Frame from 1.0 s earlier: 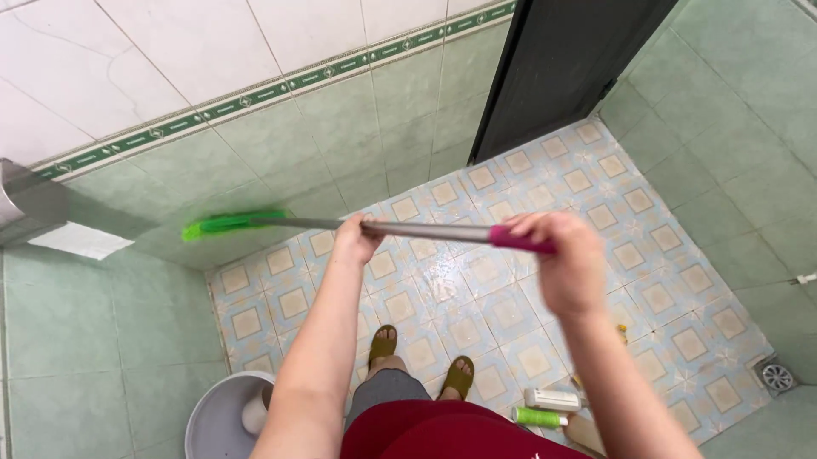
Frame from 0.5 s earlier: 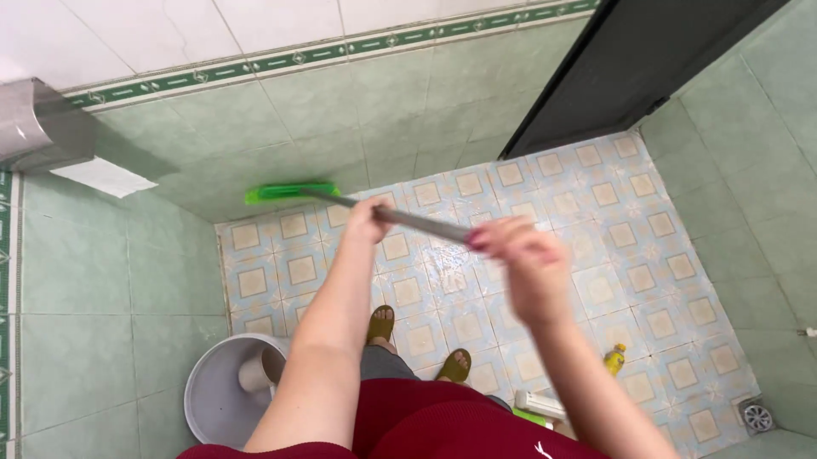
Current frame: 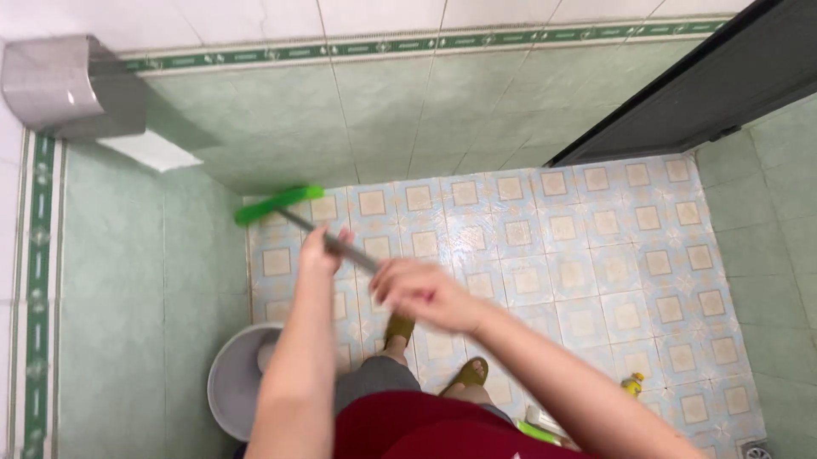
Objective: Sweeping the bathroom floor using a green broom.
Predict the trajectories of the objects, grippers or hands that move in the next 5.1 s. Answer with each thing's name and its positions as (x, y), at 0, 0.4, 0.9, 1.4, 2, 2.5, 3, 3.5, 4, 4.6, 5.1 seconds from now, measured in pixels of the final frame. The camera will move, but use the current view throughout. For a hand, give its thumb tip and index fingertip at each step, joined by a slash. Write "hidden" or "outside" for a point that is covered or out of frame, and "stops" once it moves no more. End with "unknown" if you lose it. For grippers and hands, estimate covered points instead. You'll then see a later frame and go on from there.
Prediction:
green broom with metal handle and pink grip: (329, 241) (440, 226) (563, 261) (361, 243) (657, 326) (782, 377) (675, 252) outside (808, 181) outside outside
left hand: (326, 223)/(329, 228) (439, 218)/(439, 230) (551, 263)/(557, 267) (355, 264)/(351, 241) (607, 317)/(602, 318) (698, 354)/(695, 350) (618, 252)/(617, 250) (767, 227)/(769, 224) (735, 197)/(723, 200) outside outside
right hand: (387, 303)/(394, 314) (519, 213)/(523, 253) (783, 295)/(762, 307) (439, 250)/(428, 238) outside/(816, 387) outside outside outside outside outside outside

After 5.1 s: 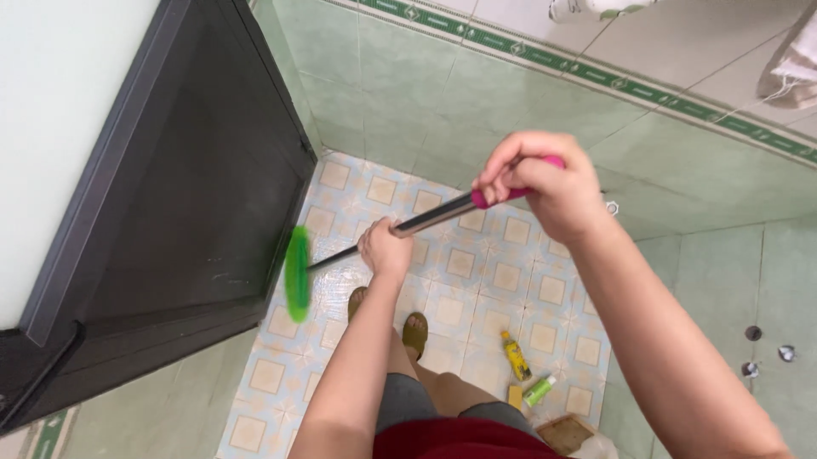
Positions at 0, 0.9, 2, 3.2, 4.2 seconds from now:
green broom with metal handle and pink grip: (406, 228) (407, 236) (452, 211) (696, 364) outside
left hand: (401, 225)/(398, 232) (402, 231)/(397, 238) (435, 217)/(437, 211) (642, 352)/(639, 349) (747, 323)/(764, 325)
right hand: (513, 187)/(488, 182) (528, 225)/(511, 216) (544, 248)/(532, 243) outside outside

